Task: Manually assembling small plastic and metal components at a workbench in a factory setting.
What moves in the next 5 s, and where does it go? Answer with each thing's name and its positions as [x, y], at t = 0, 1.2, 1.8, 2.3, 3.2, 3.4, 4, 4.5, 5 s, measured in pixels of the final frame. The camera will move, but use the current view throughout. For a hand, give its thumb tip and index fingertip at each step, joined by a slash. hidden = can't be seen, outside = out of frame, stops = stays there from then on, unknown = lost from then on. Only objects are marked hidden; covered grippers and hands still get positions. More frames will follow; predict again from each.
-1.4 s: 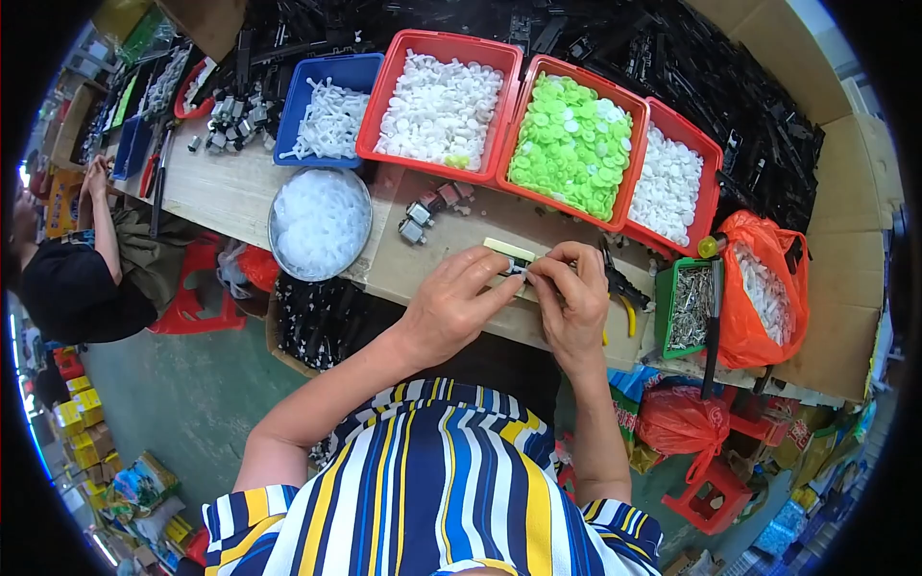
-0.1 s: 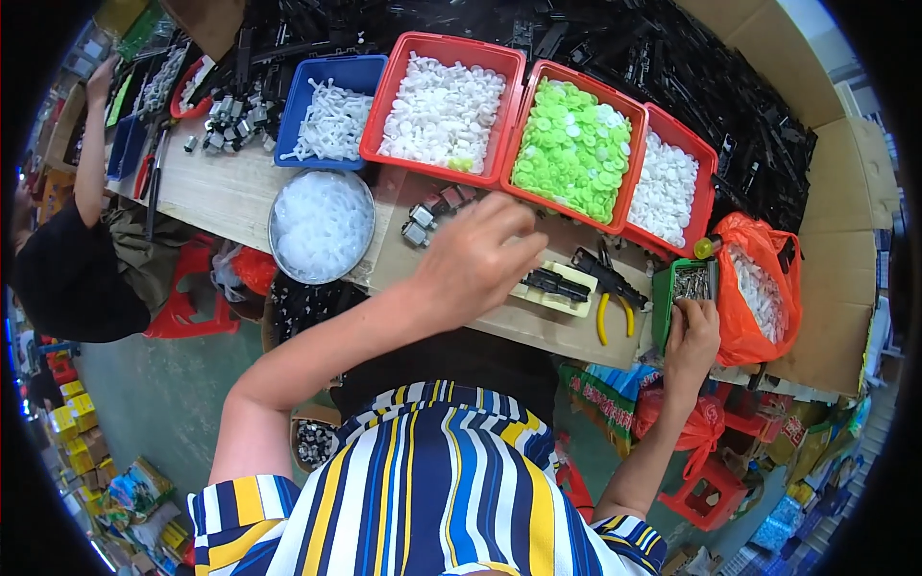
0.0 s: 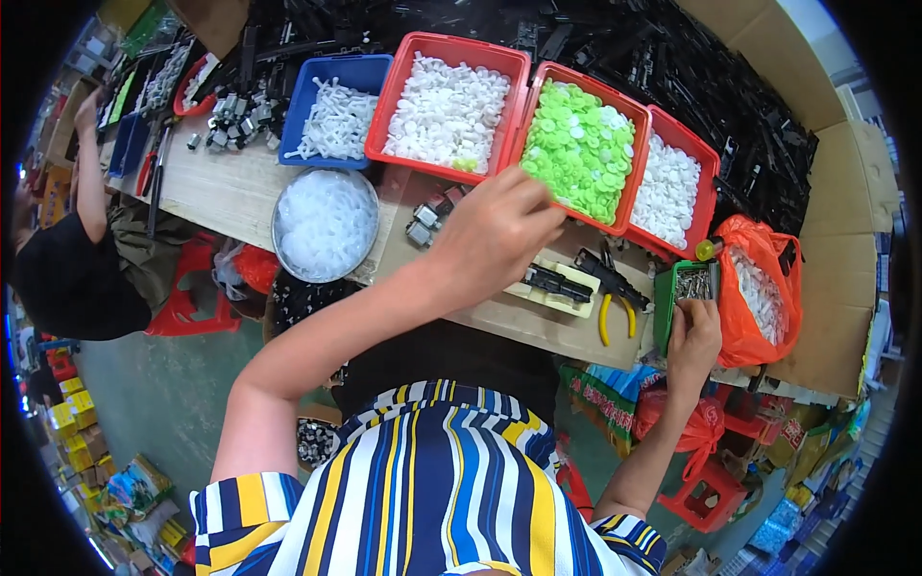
small green gear: hidden [570, 249] [573, 261] [568, 262] [561, 283] [554, 284] [535, 273] hidden hidden
left hand: [547, 238]/[557, 217] [559, 248]/[564, 239] [562, 265]/[568, 253] [556, 268]/[562, 256] [544, 286]/[557, 271] [541, 298]/[549, 273] [519, 306]/[530, 285] [505, 310]/[529, 284] [557, 293]/[562, 276]
right hand: [683, 310]/[689, 306] [578, 257]/[590, 254] [573, 271]/[586, 269] [570, 275]/[582, 273] [563, 288]/[573, 275] [561, 291]/[567, 282] [548, 287]/[552, 278] [549, 287]/[550, 274] [683, 313]/[689, 304]

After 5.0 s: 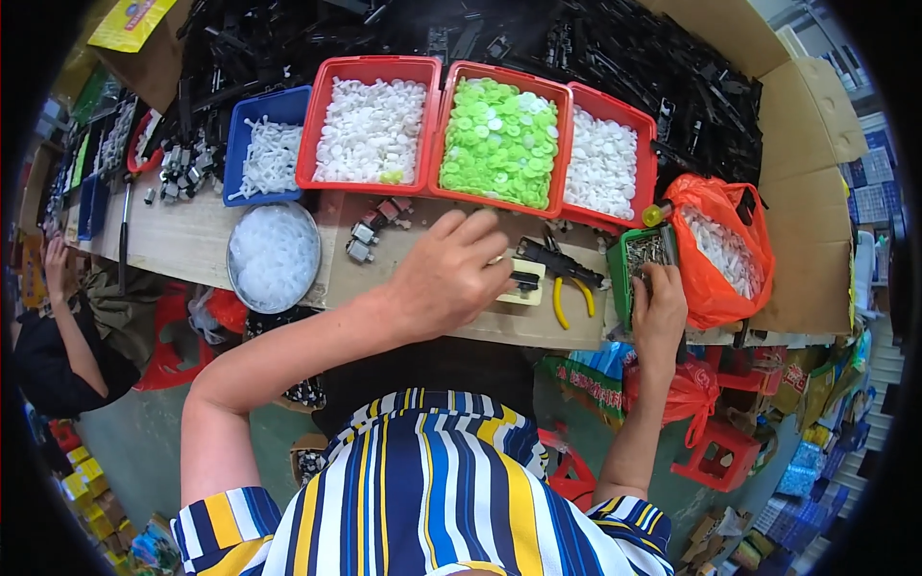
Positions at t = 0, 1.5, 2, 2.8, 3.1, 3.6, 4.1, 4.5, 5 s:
small white gear: hidden [607, 243] [591, 252] [529, 278] [512, 277] [479, 276] hidden hidden hidden
left hand: [500, 285]/[500, 267] [600, 244]/[593, 249] [581, 255]/[577, 255] [522, 299]/[532, 260] [508, 298]/[515, 262] [459, 299]/[474, 278] [462, 307]/[480, 280] [467, 309]/[485, 281] [457, 306]/[470, 279]
right hand: [642, 281]/[647, 271] [618, 259]/[623, 248] [598, 261]/[605, 250] [536, 288]/[542, 279] [520, 287]/[525, 280] [496, 284]/[496, 274] [503, 285]/[500, 264] [520, 294]/[513, 269] [708, 242]/[710, 229]

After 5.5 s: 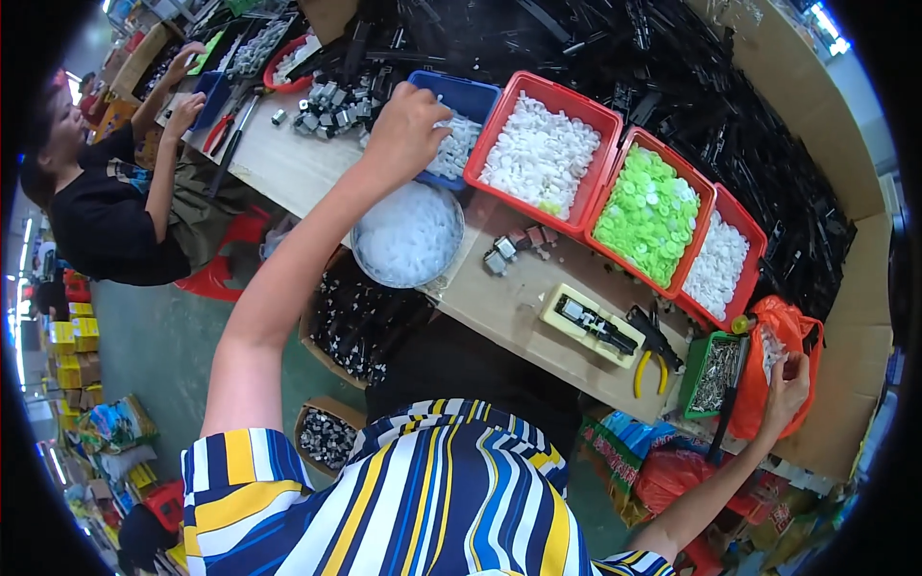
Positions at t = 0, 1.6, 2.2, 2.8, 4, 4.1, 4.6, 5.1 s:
white plastic plunger rod: hidden [461, 216] [592, 303] [597, 315] [604, 324] [605, 325] hidden hidden
white plastic cylinder: hidden [741, 341] [625, 330] [623, 333] [627, 340] [622, 337] stops
left hand: [439, 127]/[446, 113] [441, 219]/[445, 209] [564, 310]/[570, 298] [573, 317]/[581, 303] [589, 329]/[603, 314] [589, 330]/[603, 314] [597, 335]/[611, 326] [598, 338]/[611, 331]
right hand: [787, 358]/[790, 358] [749, 346]/[759, 334] [627, 343]/[642, 336] [629, 346]/[640, 336] [628, 362]/[641, 343] [624, 360]/[636, 341] stops

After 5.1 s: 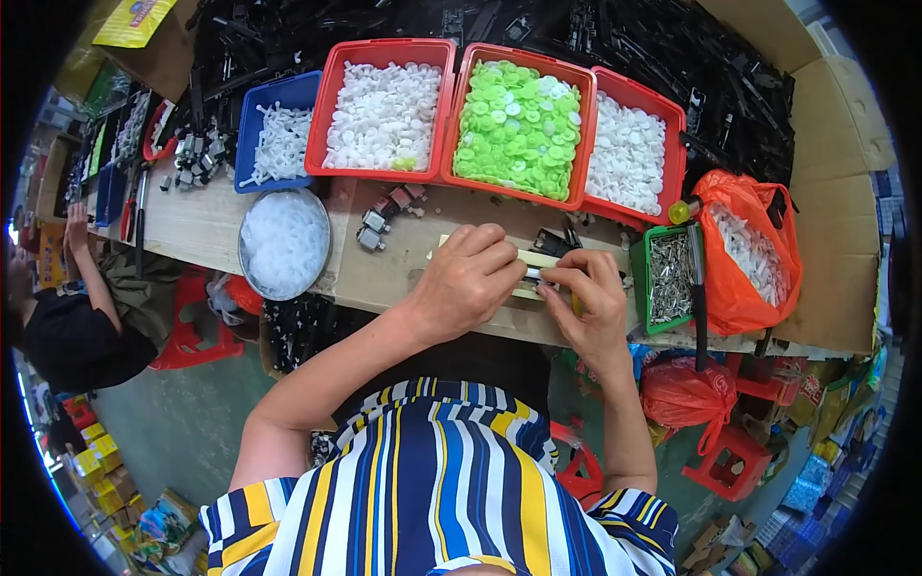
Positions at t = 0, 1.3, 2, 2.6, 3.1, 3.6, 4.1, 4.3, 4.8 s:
yellow-faced mallet with black handle: [696, 274] [696, 274] [696, 274] [706, 276] [604, 321] [523, 308] [521, 316] [551, 344] [664, 302]
black plastic housing cover: [555, 245] [527, 256] [516, 267] [504, 259] stops
left hand: [511, 279]/[521, 268] [467, 251]/[471, 217] [485, 289]/[495, 263] [482, 295]/[503, 266] [488, 296]/[505, 267] [496, 330]/[511, 297] [478, 339]/[497, 311] [467, 318]/[485, 297] [493, 284]/[505, 262]
right hand: [546, 291]/[550, 274] [535, 279]/[547, 245] [514, 283]/[518, 254] [695, 265]/[706, 253] [584, 323]/[595, 283] [535, 303]/[530, 256] [533, 311]/[531, 269] [546, 311]/[547, 274] [640, 274]/[650, 246]

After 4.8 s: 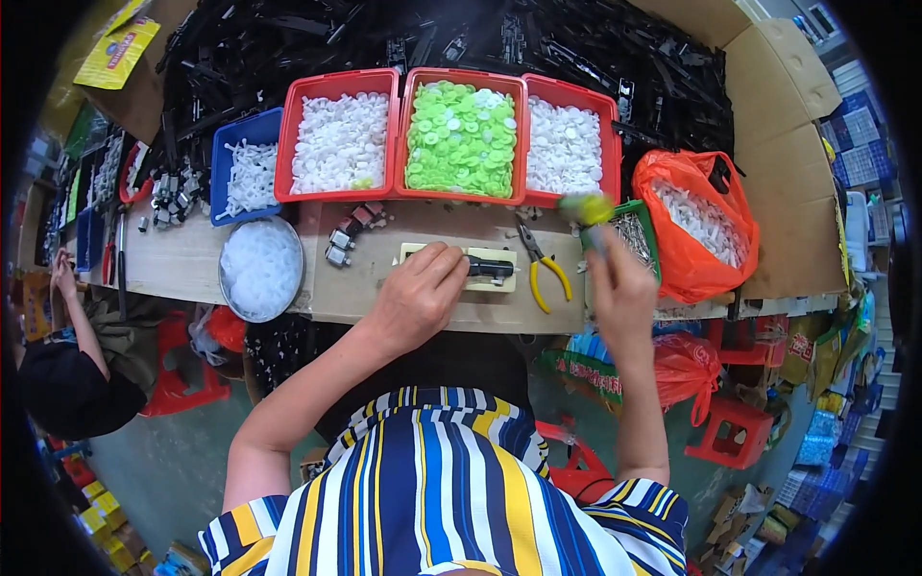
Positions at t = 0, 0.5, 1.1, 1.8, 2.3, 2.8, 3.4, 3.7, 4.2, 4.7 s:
yellow-faced mallet with black handle: [605, 262] [645, 245] [638, 239] stops
yellow-handled pliers: [539, 259] [539, 259] [543, 272] [523, 306] [514, 316] [510, 322] [533, 243] stops
black plastic housing base: [470, 268] [473, 269] [446, 266] [463, 289] [462, 311] [447, 303] hidden hidden hidden hidden
black plastic housing cover: [475, 265] [478, 268] [455, 262] [468, 287] [469, 306] [454, 300] hidden hidden hidden hidden
left hand: [457, 284]/[465, 262] [468, 280]/[475, 249] [457, 281]/[457, 247] [474, 297]/[472, 298] [447, 301]/[468, 340] [459, 318]/[463, 294] [313, 358]/[305, 350] [311, 358]/[304, 346] [358, 349]/[354, 325] [284, 200]/[279, 188]
right hand: [592, 255]/[597, 228] [637, 245]/[653, 221] [556, 297]/[559, 283] [535, 319]/[535, 315] [525, 339]/[521, 325] [517, 339]/[512, 321] [547, 262]/[552, 237] [598, 109]/[596, 101] [592, 65]/[595, 57] [597, 78]/[599, 63]

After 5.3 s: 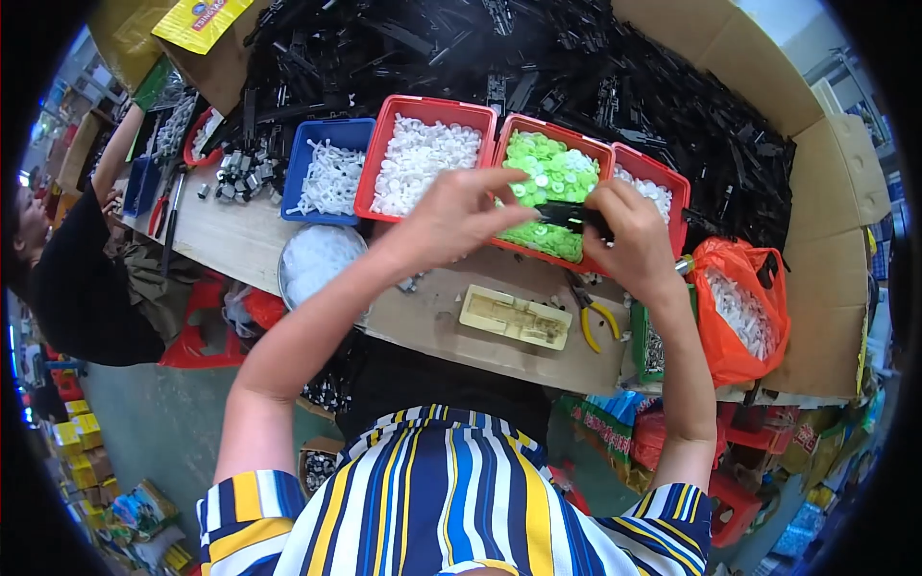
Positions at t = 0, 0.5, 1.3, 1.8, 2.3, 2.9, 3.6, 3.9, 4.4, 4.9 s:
second black housing base: [568, 216] [514, 235] [548, 329] [503, 317] stops
second black housing cover: [594, 220] [621, 224] [625, 216] stops
small metal motor: [408, 284] [408, 284] [408, 284] [415, 290] [421, 295] hidden hidden hidden [483, 304] [483, 304]
left hand: [520, 215]/[522, 187] [484, 234]/[497, 223] [510, 342]/[512, 335] [399, 305]/[412, 282] [412, 302]/[419, 283] [475, 314]/[490, 302] [468, 331]/[483, 306] [477, 333]/[486, 306] [430, 186]/[436, 178] [427, 171]/[431, 166]
right hand: [593, 223]/[593, 206] [629, 235]/[630, 221] [557, 331]/[565, 315] [530, 334]/[529, 315] [527, 339]/[519, 315] [525, 338]/[517, 315] [550, 334]/[544, 311] [659, 328]/[663, 314] [658, 317]/[660, 313] [658, 319]/[661, 317]

